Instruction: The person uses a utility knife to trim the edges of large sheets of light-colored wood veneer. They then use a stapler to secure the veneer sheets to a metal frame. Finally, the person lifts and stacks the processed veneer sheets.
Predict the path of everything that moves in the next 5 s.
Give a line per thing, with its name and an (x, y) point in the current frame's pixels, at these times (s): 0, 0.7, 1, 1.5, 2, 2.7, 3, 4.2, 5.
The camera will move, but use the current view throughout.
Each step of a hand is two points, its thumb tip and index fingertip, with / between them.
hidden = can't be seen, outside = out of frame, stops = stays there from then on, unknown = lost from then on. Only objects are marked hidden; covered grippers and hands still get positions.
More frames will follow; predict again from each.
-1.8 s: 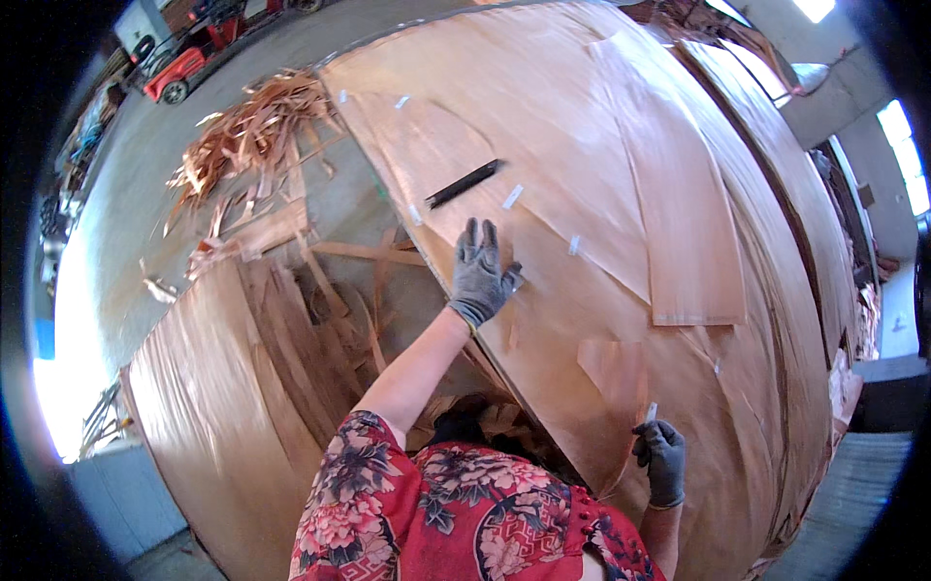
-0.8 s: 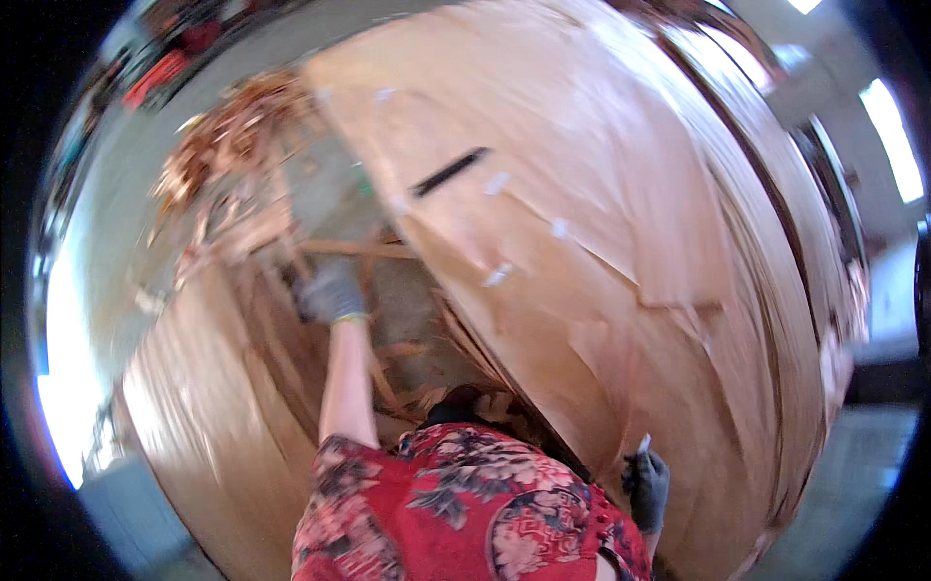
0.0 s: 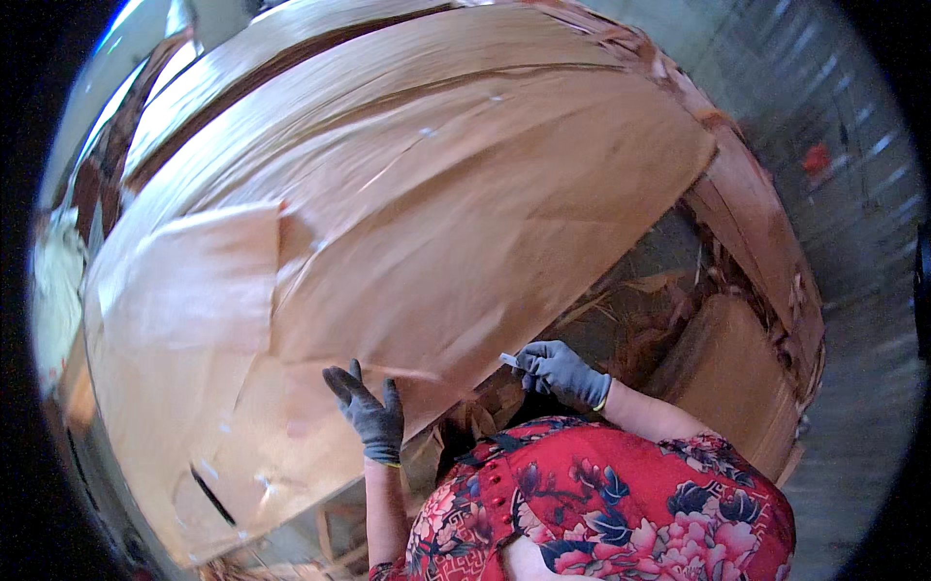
small white tape strip: (509, 360) (649, 256) (663, 215) (611, 123) (561, 90) hidden hidden hidden (479, 102)
left hand: (387, 385)/(334, 367) (432, 322)/(402, 295) (439, 315)/(404, 295) (516, 162)/(502, 121) (530, 110)/(515, 90) (546, 101)/(542, 83) (548, 98)/(545, 90) (548, 100)/(543, 83) (514, 208)/(476, 192)
right hand: (517, 358)/(515, 370) (655, 260)/(644, 265) (666, 224)/(657, 225) (620, 119)/(617, 123) (568, 84)/(568, 92) (550, 88)/(553, 90) (555, 92)/(559, 97) (565, 78)/(581, 84) (545, 141)/(534, 120)

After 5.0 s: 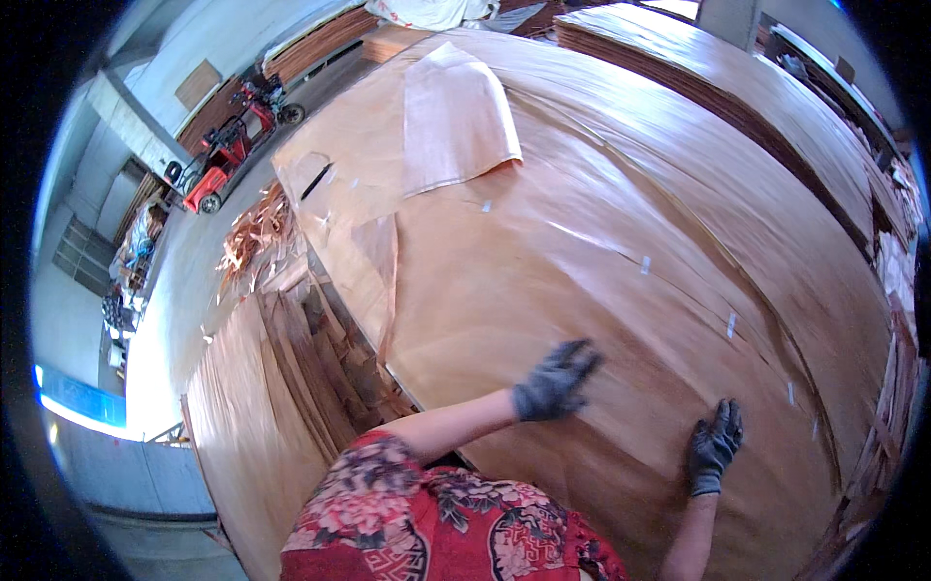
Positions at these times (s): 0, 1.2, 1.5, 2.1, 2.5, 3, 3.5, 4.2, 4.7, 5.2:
black utility knife: (316, 182) (316, 182) (316, 182) (316, 182) (330, 184) (270, 163) (239, 183) (208, 218) (221, 256) (228, 265)
left hand: (586, 398)/(593, 349) (333, 509)/(336, 516) (324, 460)/(329, 464) (287, 395)/(288, 401) (271, 353)/(274, 360) (247, 298)/(248, 305) (256, 299)/(260, 311) (245, 260)/(250, 269) (229, 282)/(227, 291) (253, 312)/(256, 314)
right hand: (704, 425)/(728, 402) (574, 318)/(594, 306) (527, 274)/(537, 263) (330, 193)/(325, 185) (345, 180)/(343, 175) (276, 168)/(278, 166) (243, 189)/(245, 190) (209, 226)/(211, 227) (224, 263)/(226, 265) (233, 271)/(234, 273)

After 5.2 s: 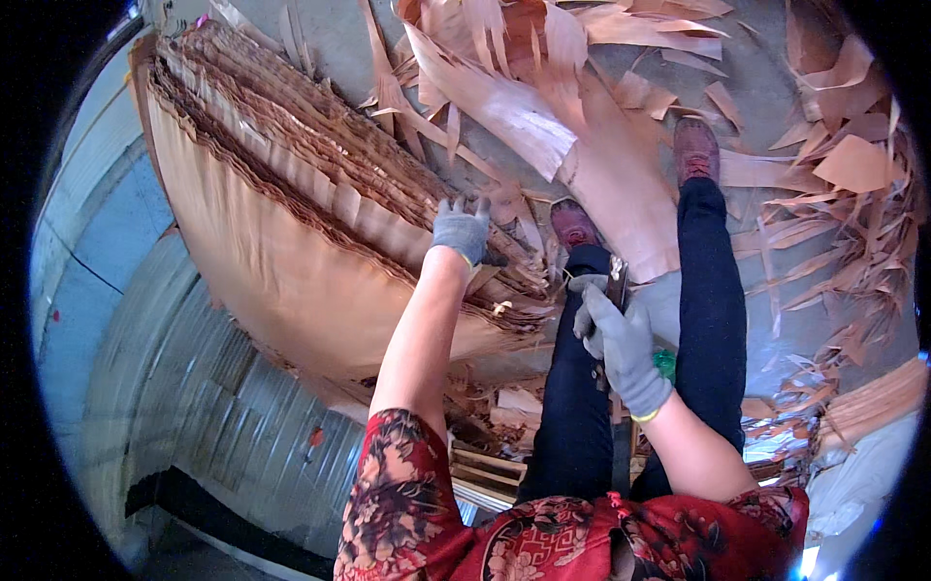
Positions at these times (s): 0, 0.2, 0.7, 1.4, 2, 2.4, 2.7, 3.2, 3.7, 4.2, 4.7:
black utility knife: (615, 305) (609, 293) (596, 288) (583, 284) (577, 296) (586, 299) (594, 299) (595, 300) (583, 306) (588, 291) (595, 291)
bundle of large wood veneer sheets: (298, 269) (291, 260) (286, 263) (274, 256) (288, 262) (275, 267) (274, 266) (250, 237) (252, 236) (267, 220) (281, 236)
left hand: (478, 224)/(483, 204) (478, 236)/(475, 236) (484, 313)/(447, 313) (473, 345)/(443, 320) (512, 342)/(485, 330) (466, 362)/(454, 355) (509, 342)/(500, 307) (377, 151)/(366, 134) (369, 182)/(359, 177) (377, 207)/(363, 214) (513, 215)/(505, 213)
right hand: (589, 289)/(580, 290) (581, 288)/(569, 290) (573, 282)/(565, 286) (562, 273)/(552, 277) (553, 278)/(547, 282) (564, 280)/(558, 284) (572, 282)/(564, 287) (570, 289)/(558, 296) (559, 297)/(548, 301) (557, 292)/(543, 296) (544, 254)/(535, 255)

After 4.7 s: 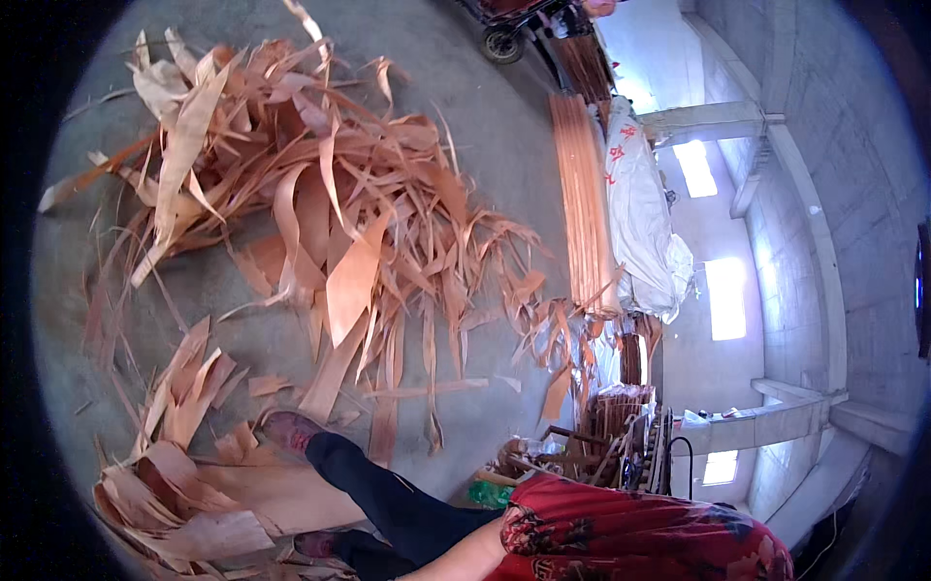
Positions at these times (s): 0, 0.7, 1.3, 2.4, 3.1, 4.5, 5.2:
black utility knife: (345, 572) (351, 557) (362, 570) (360, 563) (443, 533) outside outside
left hand: (284, 569)/(282, 571) outside outside outside outside (528, 577)/(520, 573) (562, 528)/(556, 524)
right hand: outside (330, 570)/(336, 572) (336, 577)/(339, 578) (333, 567)/(338, 572) (411, 541)/(415, 545) outside outside

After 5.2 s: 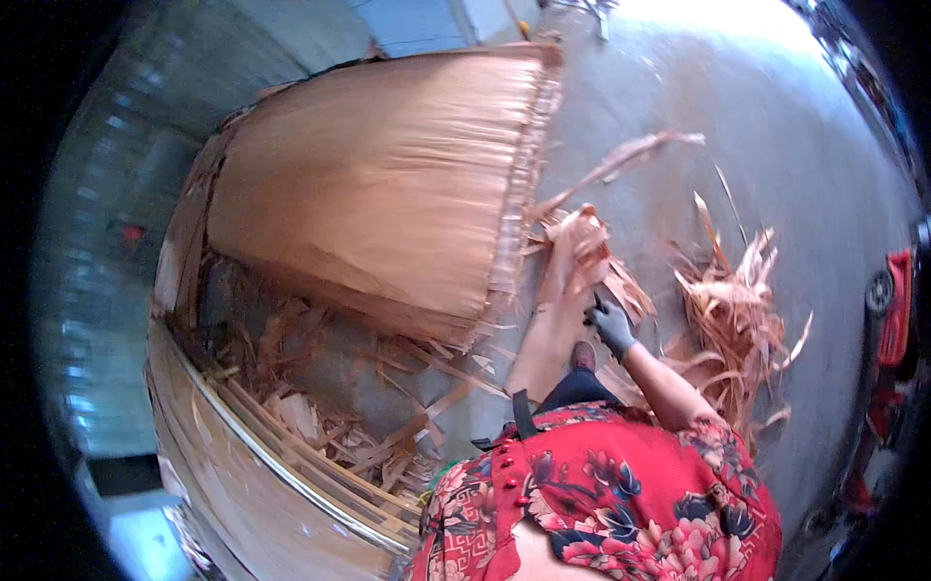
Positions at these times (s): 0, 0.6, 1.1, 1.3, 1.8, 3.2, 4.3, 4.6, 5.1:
black utility knife: (608, 309) (424, 439) (415, 513) (418, 476) (375, 409) (186, 367) (199, 426) stops
left hand: (456, 467)/(454, 468) (447, 466)/(456, 455) (437, 521)/(445, 512) (445, 496)/(452, 489) (353, 486)/(352, 482) (269, 470)/(265, 487) (197, 434)/(199, 435) (195, 419)/(199, 428) (199, 421)/(192, 433)
right hand: (591, 309)/(589, 313) (431, 461)/(423, 463) (422, 502)/(390, 497) (415, 484)/(411, 484) (366, 415)/(370, 417) (182, 369)/(189, 373) (187, 423)/(189, 421) (193, 425)/(193, 425) (194, 426)/(197, 423)

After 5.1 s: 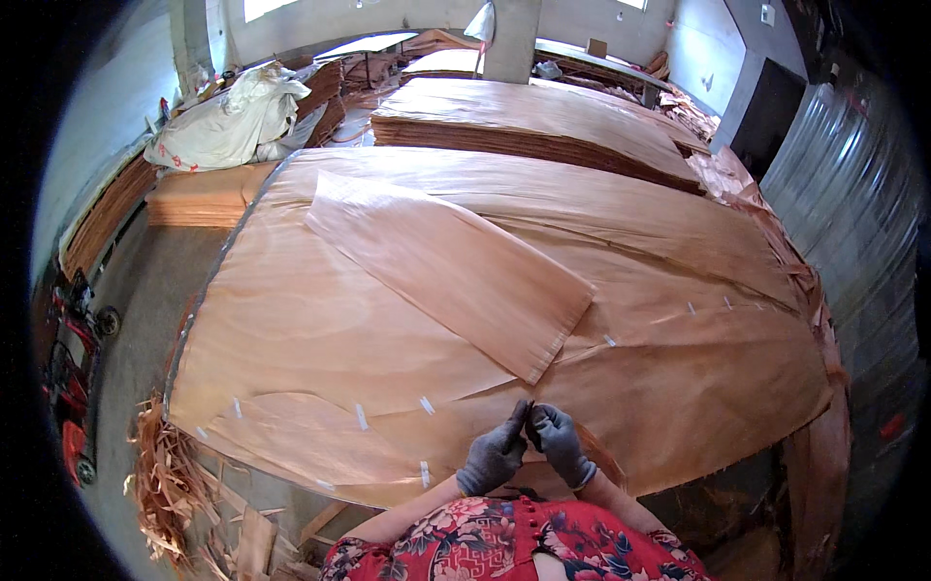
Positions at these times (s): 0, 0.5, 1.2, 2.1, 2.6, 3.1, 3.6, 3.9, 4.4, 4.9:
black utility knife: (524, 427) (508, 427) (496, 417) (506, 408) (525, 395) (520, 407) (520, 408) (524, 406) (564, 411) (577, 428)
left hand: (515, 440)/(523, 401) (504, 436)/(510, 400) (500, 444)/(506, 403) (508, 422)/(499, 370) (505, 414)/(529, 375) (519, 414)/(520, 383) (520, 426)/(518, 383) (527, 416)/(528, 368) (560, 431)/(567, 393) (566, 435)/(584, 417)
right hand: (533, 413)/(529, 424) (524, 409)/(518, 431) (517, 413)/(520, 412) (525, 381)/(523, 385) (530, 393)/(529, 404) (531, 402)/(525, 416) (529, 390)/(539, 397) (553, 383)/(555, 388) (587, 408)/(588, 415) (610, 414)/(591, 426)

